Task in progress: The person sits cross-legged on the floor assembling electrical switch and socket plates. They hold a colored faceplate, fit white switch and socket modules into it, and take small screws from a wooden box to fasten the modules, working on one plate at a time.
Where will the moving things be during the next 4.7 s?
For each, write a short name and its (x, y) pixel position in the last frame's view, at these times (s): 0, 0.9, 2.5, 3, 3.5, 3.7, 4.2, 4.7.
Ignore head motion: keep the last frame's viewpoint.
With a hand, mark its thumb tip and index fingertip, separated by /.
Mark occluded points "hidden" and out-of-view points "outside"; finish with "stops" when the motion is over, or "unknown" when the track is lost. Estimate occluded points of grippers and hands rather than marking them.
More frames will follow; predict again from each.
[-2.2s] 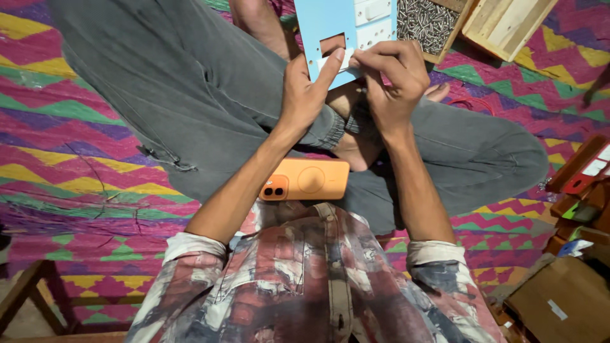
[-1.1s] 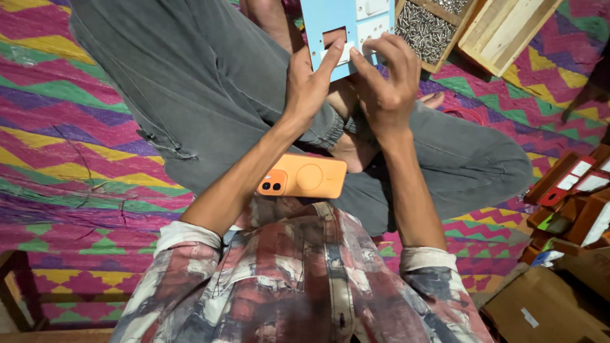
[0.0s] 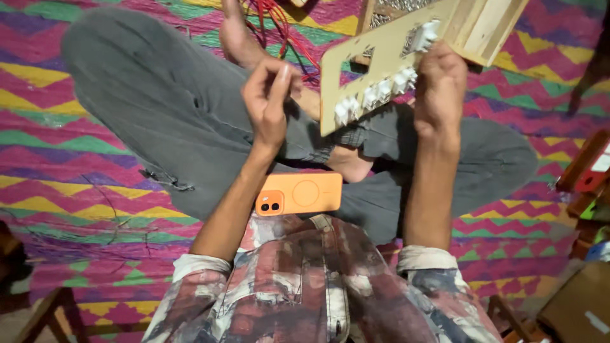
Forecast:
light blue switchboard faceplate with cream back: (379, 65) (322, 100) (324, 95) (324, 95) (321, 94) stops
left hand: (291, 72)/(298, 74) (335, 110)/(336, 80) (332, 107)/(337, 75) (331, 109)/(336, 75) (329, 105)/(334, 73) stops
right hand: (429, 46)/(421, 60) (356, 65)/(361, 66) unknown

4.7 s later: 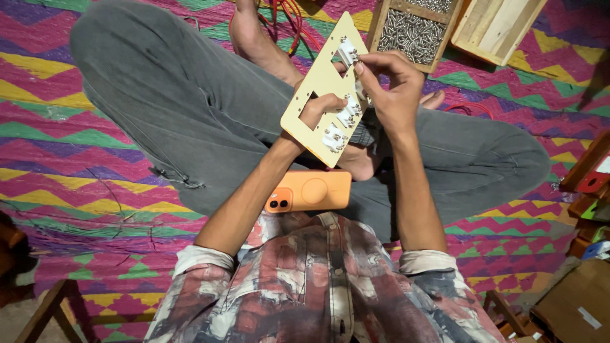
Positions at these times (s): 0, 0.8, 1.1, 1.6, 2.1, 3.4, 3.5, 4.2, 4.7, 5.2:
light blue switchboard faceplate with cream back: (330, 90) (332, 90) (330, 89) (322, 86) (320, 86) (321, 84) (321, 83) (320, 84) (311, 80) (344, 61)
left hand: (340, 100)/(348, 69) (340, 105)/(344, 69) (340, 103)/(345, 69) (331, 98)/(340, 66) (329, 98)/(339, 64) (331, 98)/(340, 64) (331, 98)/(341, 65) (331, 99)/(339, 65) (320, 89)/(326, 63) (324, 76)/(329, 54)
right hand: (359, 67)/(362, 58) (356, 69)/(361, 66) (349, 70)/(366, 63) (345, 84)/(364, 63) (344, 87)/(359, 59) (344, 81)/(365, 65) (345, 83)/(361, 58) (343, 84)/(355, 59) (354, 131)/(355, 78) (375, 110)/(369, 95)

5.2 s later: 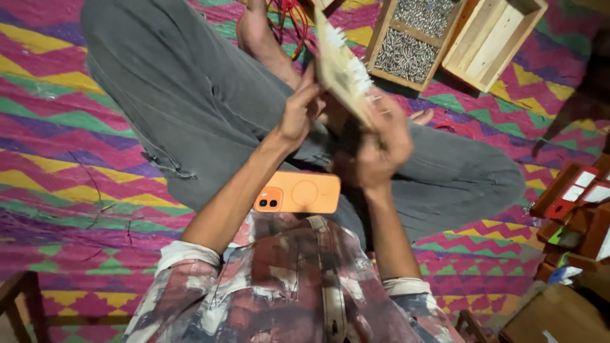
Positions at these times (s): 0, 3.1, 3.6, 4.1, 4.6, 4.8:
light blue switchboard faceplate with cream back: (343, 71) (360, 116) (359, 115) (358, 115) (358, 119) (354, 121)
white rocker switch module: hidden hidden hidden hidden outside (391, 70)
left hand: (322, 85)/(328, 65) (350, 86)/(353, 93) (345, 84)/(351, 90) (344, 82)/(350, 87) (345, 86)/(351, 92) (340, 91)/(347, 90)

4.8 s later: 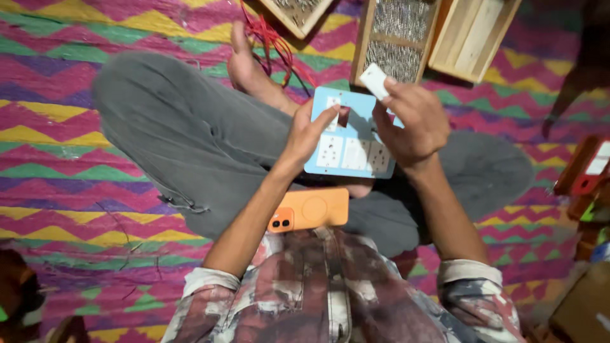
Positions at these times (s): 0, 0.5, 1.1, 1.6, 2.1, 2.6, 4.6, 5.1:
white rocker switch module: (377, 83) (354, 110) (346, 118) (345, 120) stops
left hand: (335, 107)/(342, 105) (323, 101)/(339, 106) (335, 114)/(336, 104) (341, 123)/(336, 104) (344, 129)/(339, 105) stops
right hand: (383, 97)/(392, 100) (354, 130)/(363, 117) (343, 141)/(347, 129) (338, 141)/(356, 121) (339, 139)/(356, 112) (340, 138)/(357, 108) (404, 59)/(411, 69) (402, 68)/(396, 72)

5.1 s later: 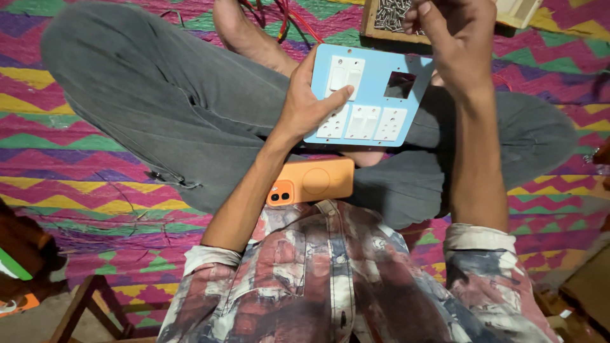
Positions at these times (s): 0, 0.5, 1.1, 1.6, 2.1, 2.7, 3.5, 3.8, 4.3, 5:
light blue switchboard faceplate with cream back: (367, 96) (365, 95) (366, 96) (366, 96) (366, 93) (360, 76) (358, 81) (363, 94) stops
white rocker switch module: (355, 79) (355, 77) (355, 78) (357, 78) (354, 69) (346, 49) (346, 54) (352, 74) (356, 79) (356, 78)
left hand: (351, 89)/(344, 60) (352, 88)/(345, 58) (352, 89)/(345, 60) (353, 88)/(346, 56) (350, 84)/(342, 46) (346, 61)/(340, 31) (344, 66)/(336, 33) (347, 85)/(336, 50) (353, 90)/(344, 58) (353, 89)/(345, 51)
right hand: (423, 5)/(415, 11) (401, 49)/(386, 39) (389, 59)/(378, 46) (400, 45)/(391, 34) (395, 31)/(397, 31) outside (390, 19)/outside (384, 39)/(390, 33) (386, 63)/(382, 55) (365, 68)/(368, 62)

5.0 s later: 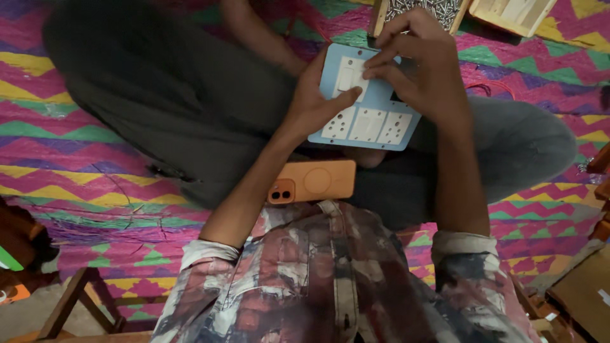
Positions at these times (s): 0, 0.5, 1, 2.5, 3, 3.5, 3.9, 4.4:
light blue switchboard faceplate with cream back: (370, 97) (370, 97) (364, 68) (332, 24) (305, 21) (298, 23) stops
white rocker switch module: (362, 80) (362, 81) (337, 53) hidden (333, 42) stops
left hand: (359, 91)/(352, 53) (360, 93)/(351, 55) (337, 67)/(320, 29) (317, 88)/(342, 40) (291, 58)/(332, 31) (271, 56)/(326, 24) (257, 60)/(315, 30) (265, 60)/(315, 32)
right hand: (372, 72)/(376, 66) (369, 65)/(382, 49) (419, 29)/(417, 33) unknown

